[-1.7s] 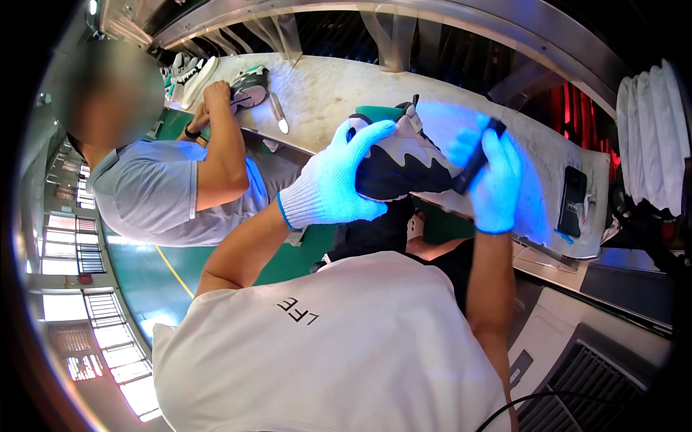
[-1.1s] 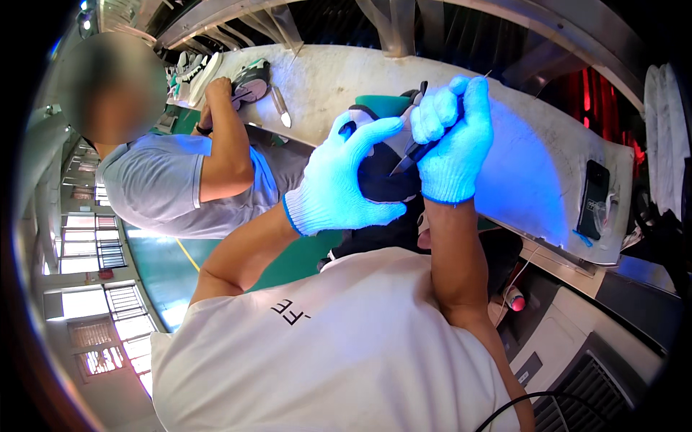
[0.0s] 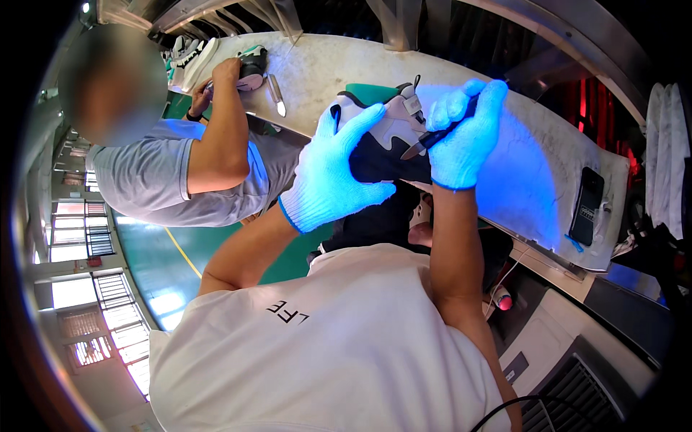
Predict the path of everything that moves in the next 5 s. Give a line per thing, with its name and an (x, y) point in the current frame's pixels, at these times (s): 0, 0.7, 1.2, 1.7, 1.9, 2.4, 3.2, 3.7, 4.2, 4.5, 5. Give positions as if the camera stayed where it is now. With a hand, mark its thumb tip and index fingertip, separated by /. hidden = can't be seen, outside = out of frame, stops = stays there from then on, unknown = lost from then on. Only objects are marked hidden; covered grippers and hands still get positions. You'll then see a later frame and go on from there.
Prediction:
grey and black sneaker with pink sole on a green last: (389, 140) (400, 134) (482, 145) (450, 152) (459, 152) (453, 151) (448, 153) (462, 154) (461, 155) (454, 157) (455, 160)
black-handled knife: (438, 134) (519, 161) (516, 147) (513, 164) (516, 167) (490, 146) (492, 159) (532, 162) (506, 171) (541, 219) (500, 198)
left hand: (380, 189)/(375, 109) (371, 161)/(374, 114) (466, 184)/(486, 112) (413, 172)/(441, 102) (438, 183)/(457, 95) (452, 187)/(474, 108) (448, 184)/(473, 116) (447, 185)/(478, 118) (461, 195)/(476, 117) (450, 196)/(476, 125) (449, 200)/(473, 127)
right hand: (504, 86)/(469, 91) (529, 124)/(526, 138) (509, 129)/(506, 139) (491, 125)/(497, 132) (496, 128)/(502, 135) (550, 122)/(507, 125) (551, 139)/(509, 147) (583, 118)/(560, 132) (572, 154)/(539, 154) (550, 185)/(557, 176) (477, 182)/(490, 174)

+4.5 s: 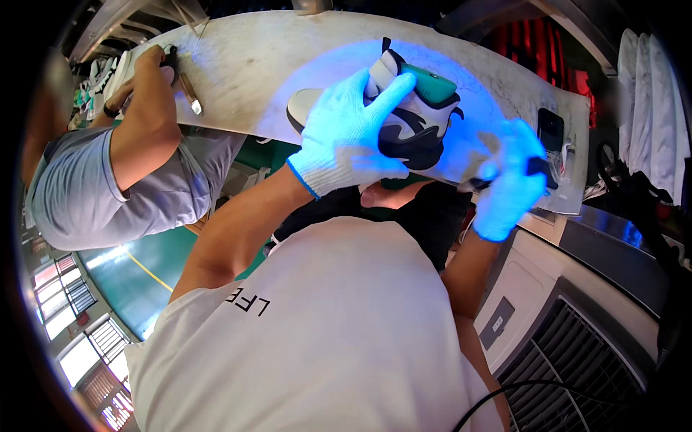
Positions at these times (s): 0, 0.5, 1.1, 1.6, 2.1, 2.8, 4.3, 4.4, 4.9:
grey and black sneaker with pink sole on a green last: (391, 119) (393, 121) (390, 115) (384, 121) (381, 121) (373, 128) (360, 141) (359, 142) (355, 148)
black-handled knife: (503, 176) (452, 156) (440, 160) (444, 161) (443, 150) (440, 164) (430, 144) (428, 141) (398, 124)
left hand: (394, 162)/(412, 80) (394, 166)/(409, 82) (396, 162)/(397, 86) (398, 157)/(367, 63) (404, 161)/(364, 65) (368, 175)/(321, 76) (360, 189)/(357, 143) (361, 206)/(353, 150) (364, 215)/(355, 167)
right hand: (507, 135)/(514, 124) (423, 141)/(436, 128) (471, 119)/(444, 116) (466, 112)/(443, 116) (446, 104)/(428, 119) (460, 120)/(438, 124) (405, 100)/(392, 110) (407, 98)/(393, 108) (353, 112)/(352, 111)

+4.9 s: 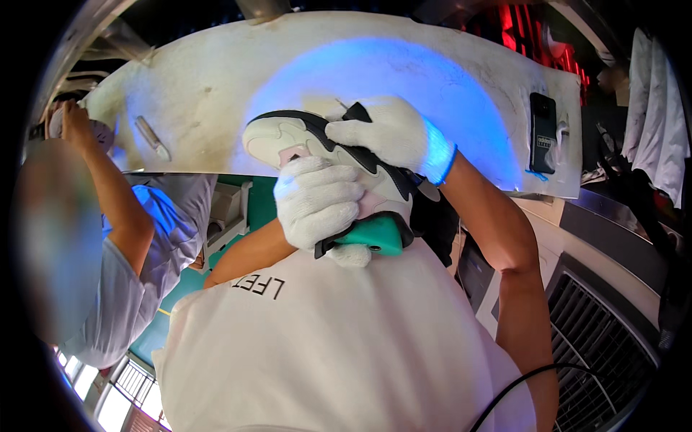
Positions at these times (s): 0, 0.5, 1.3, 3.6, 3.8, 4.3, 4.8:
grey and black sneaker with pink sole on a green last: (344, 175) (362, 368) (319, 235) (360, 122) (365, 118) (366, 117) (324, 175)
black-handled knife: (389, 146) (421, 73) (435, 106) (449, 122) (450, 182) (424, 164) (477, 167)
left hand: (370, 249)/(350, 203) (363, 236)/(347, 197) (326, 186)/(294, 99) (342, 138)/(311, 61) (335, 137)/(303, 61) (329, 138)/(307, 71) (323, 174)/(297, 113)
right hand: (333, 132)/(331, 127) (386, 57)/(411, 41) (383, 215)/(410, 158) (419, 91)/(435, 74) (412, 144)/(418, 130) (394, 145)/(404, 135) (394, 153)/(406, 102)

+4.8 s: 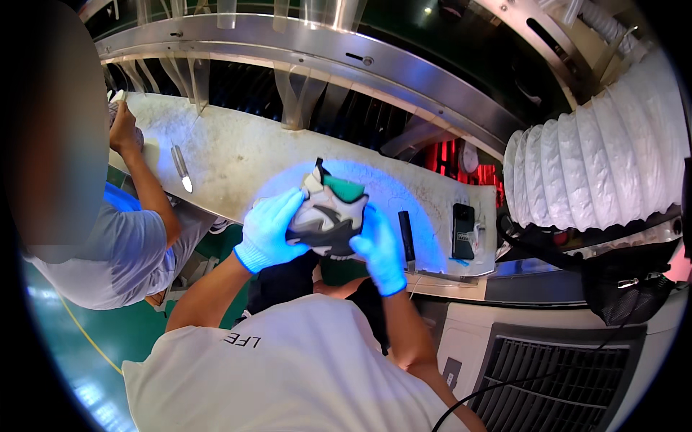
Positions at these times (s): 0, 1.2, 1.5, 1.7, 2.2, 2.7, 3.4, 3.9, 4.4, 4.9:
grey and black sneaker with pink sole on a green last: (324, 214) outside hidden hidden hidden hidden hidden hidden hidden hidden
black smartphone: (463, 231) (463, 231) (463, 231) (463, 231) (463, 231) (461, 220) (457, 222) (459, 235) (447, 237) (456, 230)
left hand: (304, 240)/(303, 192) (306, 202)/(298, 187) (298, 204)/(292, 188) (294, 202)/(288, 187) (296, 205)/(291, 190) (293, 201)/(288, 189) (292, 200)/(288, 188) (292, 200)/(287, 188) (290, 197)/(285, 187) (287, 197)/(282, 187)
right hand: (354, 234)/(365, 205) (381, 127)/(391, 115) (401, 215)/(416, 205) (402, 208)/(409, 198) (408, 197)/(416, 188) (450, 225)/(462, 217) (444, 232)/(473, 224) (473, 247)/(459, 224) (465, 252)/(444, 226) (476, 238)/(464, 223)

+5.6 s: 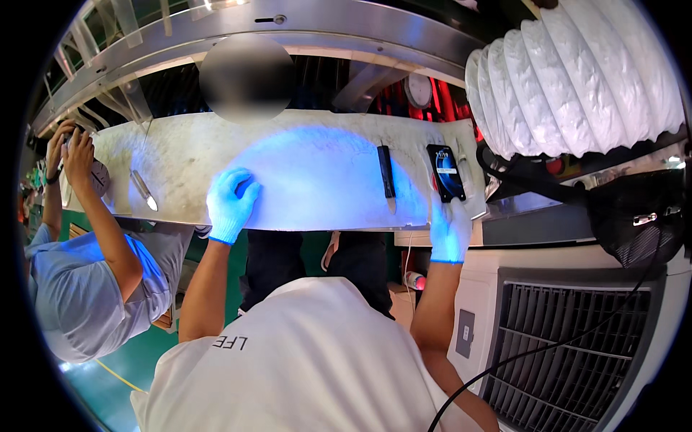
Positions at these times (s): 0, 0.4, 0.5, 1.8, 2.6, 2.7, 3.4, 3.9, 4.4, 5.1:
grey laced sneaker upper on a green last: hidden hidden hidden hidden (271, 187) (271, 190) (270, 212) (263, 205) (297, 193) (321, 225)
black and pink shoe sole: hidden hidden hidden hidden hidden hidden (317, 188) (317, 195) (352, 254) (343, 272)
left hand: (254, 185)/(246, 177) (256, 186)/(248, 177) (255, 185)/(247, 177) (390, 61)/(393, 64) (265, 220)/(258, 203) (266, 221)/(259, 202) (273, 256)/(258, 218) (271, 278)/(254, 247) (305, 228)/(302, 185) (332, 293)/(318, 275)
right hand: (448, 198)/(443, 196) (433, 206)/(432, 201) (411, 205)/(417, 193) (376, 171)/(386, 157) outside outside (333, 249)/(331, 239) (331, 251)/(335, 221) (356, 266)/(359, 242) (343, 282)/(355, 263)

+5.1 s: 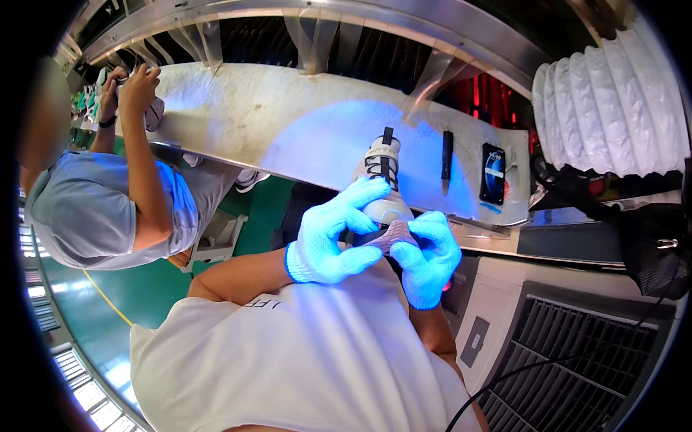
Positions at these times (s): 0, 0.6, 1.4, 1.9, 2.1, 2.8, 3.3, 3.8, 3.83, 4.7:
grey laced sneaker upper on a green last: (381, 186) (380, 190) (368, 192) (366, 182) (367, 179) (353, 173) (346, 176) (341, 175) (341, 175) (333, 163)
black and pink shoe sole: (391, 233) (391, 239) (375, 246) (363, 232) (366, 227) (350, 206) (355, 215) (349, 209) (349, 209) (338, 192)
left hand: (377, 251)/(368, 230) (382, 253)/(359, 240) (352, 240)/(371, 215) (349, 240)/(360, 202) (348, 236)/(358, 200) (340, 216)/(342, 177) (338, 212)/(344, 180) (329, 211)/(334, 179) (329, 211)/(334, 178) (312, 195)/(322, 163)
right hand: (389, 244)/(406, 228) (381, 245)/(402, 241) (346, 245)/(386, 215) (337, 229)/(377, 184) (344, 220)/(382, 181) (319, 209)/(360, 174) (329, 226)/(370, 188) (324, 217)/(365, 178) (323, 216)/(364, 178) (321, 208)/(359, 166)

